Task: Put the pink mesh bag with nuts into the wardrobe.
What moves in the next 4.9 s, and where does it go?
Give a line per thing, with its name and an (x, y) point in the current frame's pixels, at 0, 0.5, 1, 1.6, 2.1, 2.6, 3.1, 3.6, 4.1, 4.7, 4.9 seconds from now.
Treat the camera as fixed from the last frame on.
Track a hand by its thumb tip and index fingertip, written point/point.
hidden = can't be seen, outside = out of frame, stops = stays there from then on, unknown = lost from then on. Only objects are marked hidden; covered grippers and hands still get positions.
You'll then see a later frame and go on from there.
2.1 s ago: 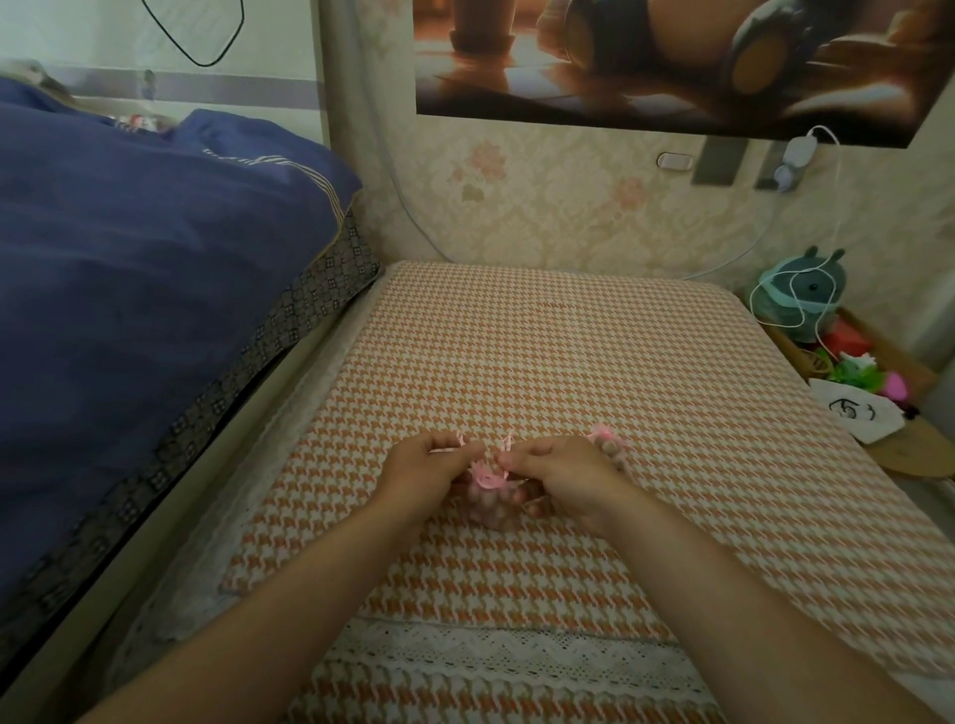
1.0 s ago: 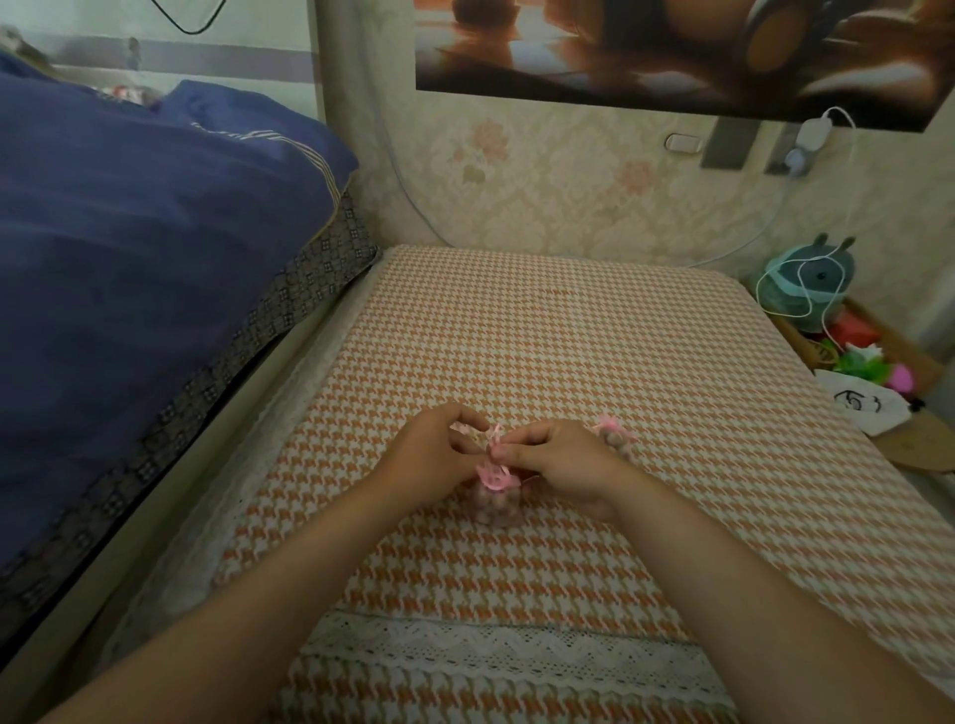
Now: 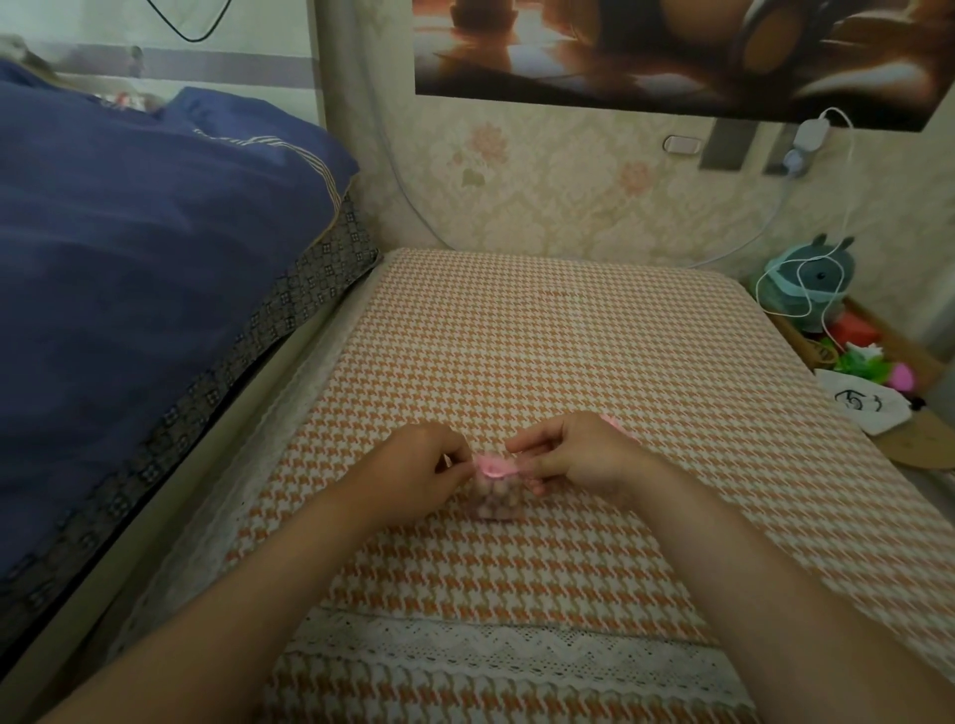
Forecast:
pink mesh bag of nuts: (495, 488) (514, 489) (517, 495) (516, 510) (522, 513) (523, 504) (534, 509) (532, 512) (539, 516) stops
left hand: (473, 463)/(470, 475) (489, 464)/(473, 480) (492, 465)/(487, 480) (503, 469)/(493, 495) (511, 477)/(507, 494) (516, 477)/(512, 471) (535, 467)/(528, 460) (545, 472)/(525, 444) (546, 470)/(534, 453) (536, 472)/(537, 461) (538, 474)/(536, 465)
right hand: (525, 476)/(511, 457) (541, 467)/(548, 493) (525, 466)/(531, 487) (502, 467)/(520, 493) (509, 470)/(520, 494) (535, 481)/(527, 488) (536, 472)/(529, 475) (535, 469)/(529, 470) (538, 463)/(535, 473) (546, 466)/(539, 479) (545, 476)/(536, 484)

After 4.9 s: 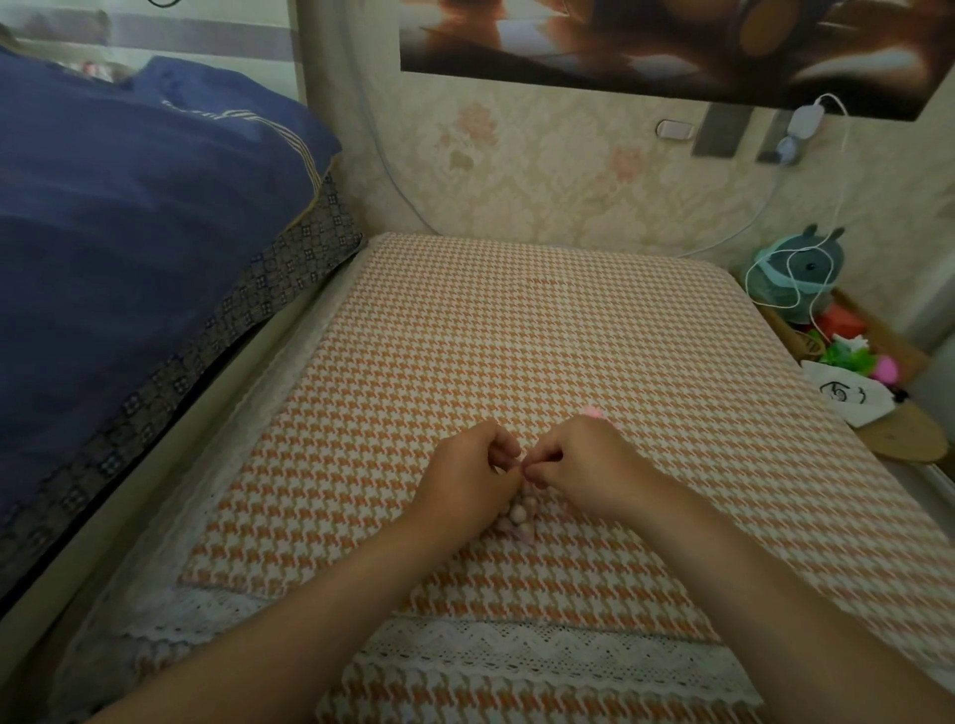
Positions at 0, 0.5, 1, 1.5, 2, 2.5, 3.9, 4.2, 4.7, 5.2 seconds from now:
pink mesh bag of nuts: (521, 512) (543, 511) (537, 510) (535, 508) (533, 513) (533, 512) (559, 435) (619, 375) (831, 245) outside
pink mesh bag of nuts: (592, 415) (592, 415) (592, 415) (592, 415) (592, 415) (592, 415) (665, 431) (682, 364) outside hidden
left hand: (518, 466)/(516, 457) (544, 482)/(537, 470) (543, 476)/(546, 471) (514, 473)/(514, 488) (512, 481)/(507, 496) (516, 470)/(516, 479) (563, 456)/(571, 425) (629, 394)/(629, 369) (846, 255)/(834, 236) outside
right hand: (525, 468)/(517, 477) (537, 462)/(540, 487) (540, 470)/(539, 492) (558, 493)/(560, 487) (552, 516)/(553, 511) (552, 508)/(557, 518) (627, 454)/(652, 456) (635, 401)/(648, 392) (890, 268)/(893, 266) unknown

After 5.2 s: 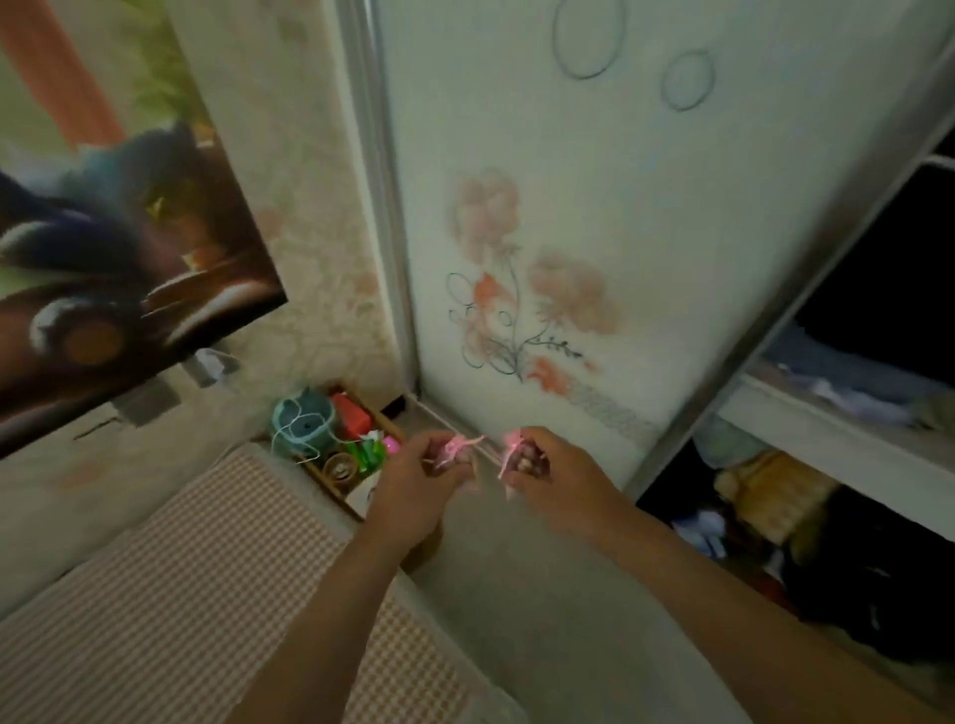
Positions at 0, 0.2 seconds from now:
pink mesh bag of nuts: (458, 454) (592, 421)
pink mesh bag of nuts: (524, 455) (669, 431)
left hand: (473, 464)/(464, 446) (608, 435)/(599, 412)
right hand: (504, 478)/(506, 448) (642, 451)/(650, 431)

